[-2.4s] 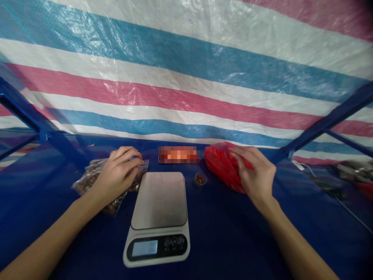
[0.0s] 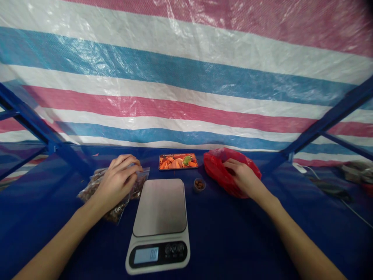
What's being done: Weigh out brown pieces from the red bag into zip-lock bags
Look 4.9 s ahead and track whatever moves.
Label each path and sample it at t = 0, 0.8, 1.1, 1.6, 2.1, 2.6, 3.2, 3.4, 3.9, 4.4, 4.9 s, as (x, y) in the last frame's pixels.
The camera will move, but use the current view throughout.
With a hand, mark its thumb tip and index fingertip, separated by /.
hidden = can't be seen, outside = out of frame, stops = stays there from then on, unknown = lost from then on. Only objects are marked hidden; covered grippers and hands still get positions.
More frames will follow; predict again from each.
left hand: (136, 171)/(143, 172) (136, 171)/(143, 173) (138, 172)/(145, 173) (138, 171)/(145, 173) (138, 173)/(147, 174) (144, 178)/(152, 179) (143, 179)/(152, 180) (143, 178)/(152, 180) (143, 178)/(152, 181) (144, 179)/(153, 182) (146, 180)/(153, 183)
right hand: (230, 170)/(220, 170) (228, 172)/(214, 164) (227, 171)/(213, 163) (230, 162)/(221, 160) (206, 185)/(197, 181) (204, 184)/(196, 181) (202, 187)/(195, 182) (209, 182)/(201, 178) (223, 169)/(218, 166) (232, 167)/(230, 167) (238, 176)/(229, 174)

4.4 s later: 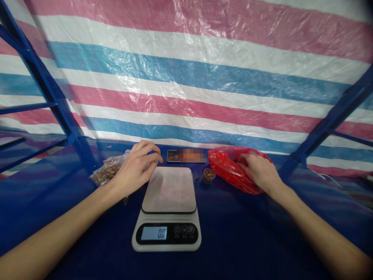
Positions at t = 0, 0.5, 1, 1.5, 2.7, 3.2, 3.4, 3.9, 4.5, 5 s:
small clear plastic cup: (209, 176) (209, 176) (209, 176) (209, 176) (209, 176) (209, 176) (208, 175) (179, 173) (179, 183) (179, 183)
left hand: (155, 159)/(163, 164) (157, 160)/(163, 165) (157, 160)/(163, 165) (157, 161)/(164, 166) (156, 159)/(162, 165) (153, 157)/(160, 163) (154, 157)/(160, 164) (154, 157)/(160, 162) (145, 152)/(152, 157) (145, 155)/(155, 150)
right hand: (241, 163)/(239, 164) (248, 170)/(238, 171) (243, 166)/(231, 167) (244, 152)/(232, 149) (213, 242)/(212, 270) (216, 204)/(207, 210) (205, 187)/(200, 166) (173, 186)/(166, 163) (207, 163)/(198, 159) (216, 163)/(203, 155)

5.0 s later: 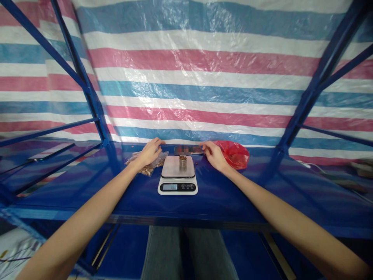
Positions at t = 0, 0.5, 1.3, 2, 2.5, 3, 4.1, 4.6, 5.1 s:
small clear plastic cup: (183, 162) (183, 162) (186, 157) (224, 146) (226, 147) hidden (199, 156) (203, 156) (203, 156)
left hand: (160, 148)/(166, 145) (162, 144)/(164, 135) (167, 148)/(166, 137) (168, 149)/(168, 137) (168, 148)/(168, 136) (169, 149)/(171, 138) (166, 145)/(167, 135) (158, 155)/(158, 154) (151, 137)/(151, 141)
right hand: (208, 151)/(199, 146) (239, 135)/(236, 127) (186, 156)/(186, 150) (220, 143)/(221, 142) (223, 144)/(224, 144) (222, 138)/(222, 143) (198, 157)/(197, 158) (227, 147)/(223, 147) (219, 142)/(212, 143)

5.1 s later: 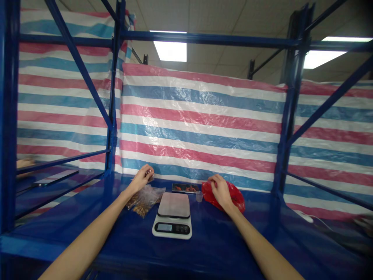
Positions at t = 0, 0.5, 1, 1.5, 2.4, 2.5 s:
small clear zip-lock bag: hidden hidden hidden (188, 173) (186, 187) (187, 185)
left hand: (153, 172)/(152, 175) (161, 178)/(164, 166) (181, 186)/(194, 179) (184, 177)/(191, 161) (180, 185)/(184, 167) (177, 181)/(182, 167)
right hand: (214, 182)/(207, 182) (190, 190)/(184, 183) (184, 188)/(184, 184) (184, 176)/(184, 183) (189, 191)/(192, 196) (193, 190)/(195, 195)

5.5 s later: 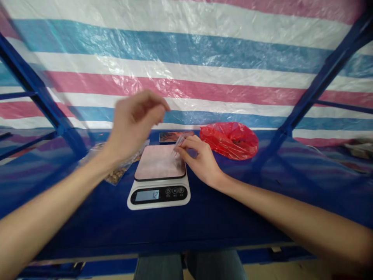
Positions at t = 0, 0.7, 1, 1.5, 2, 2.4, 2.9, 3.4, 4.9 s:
small clear zip-lock bag: (180, 145) (178, 153) (179, 149) (180, 151) (182, 151) (181, 144) (180, 143) (180, 143) (204, 131)
right hand: (177, 149)/(178, 157) (183, 164)/(187, 170) (180, 162)/(188, 167) (181, 155)/(183, 161) (196, 155)/(201, 154) (198, 139)/(193, 136) (191, 134)/(192, 150) (195, 131)/(196, 150) (213, 123)/(210, 132)

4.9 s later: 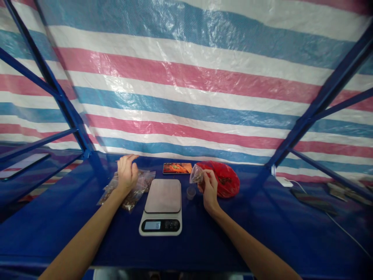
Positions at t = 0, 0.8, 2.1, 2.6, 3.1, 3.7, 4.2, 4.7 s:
small clear zip-lock bag: (197, 175) (198, 176) (225, 160) (228, 170) (224, 174) (228, 171) (226, 171) (229, 167)
left hand: (135, 164)/(138, 157) (134, 167)/(136, 155) (133, 163)/(127, 148) (148, 168)/(143, 152) (147, 167)/(140, 150) (153, 169)/(147, 152) stops
right hand: (204, 172)/(202, 175) (205, 173)/(203, 176) (233, 158)/(231, 163) (236, 160)/(236, 164) (221, 168)/(220, 172) (227, 164)/(229, 171) (226, 165)/(226, 170) (233, 163)/(233, 161)

